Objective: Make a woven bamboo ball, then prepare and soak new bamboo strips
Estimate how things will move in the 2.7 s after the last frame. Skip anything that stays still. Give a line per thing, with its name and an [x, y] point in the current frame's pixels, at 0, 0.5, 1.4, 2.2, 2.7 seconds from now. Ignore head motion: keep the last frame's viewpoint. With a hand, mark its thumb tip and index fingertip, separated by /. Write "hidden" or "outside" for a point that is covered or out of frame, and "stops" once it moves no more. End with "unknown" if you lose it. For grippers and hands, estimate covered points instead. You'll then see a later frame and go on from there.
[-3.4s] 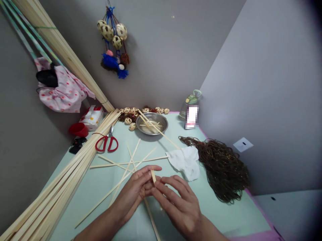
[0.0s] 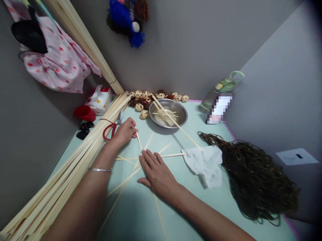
long thin bamboo strip: [152, 189] [152, 197] [144, 189] [145, 195] [144, 198]
long thin bamboo strip: [132, 175] [132, 175] [140, 169] [137, 170] [136, 171]
long thin bamboo strip: [137, 158] [137, 158] [137, 158] [137, 158] [148, 164]
left hand: [140, 129]/[136, 126] [142, 139]/[143, 135] [144, 148]/[141, 143] [152, 157]/[147, 154] [151, 155]/[150, 156]
right hand: [138, 182]/[139, 158] [137, 182]/[138, 157] [173, 149]/[170, 152] [144, 148]/[148, 153] [166, 187]/[163, 190]

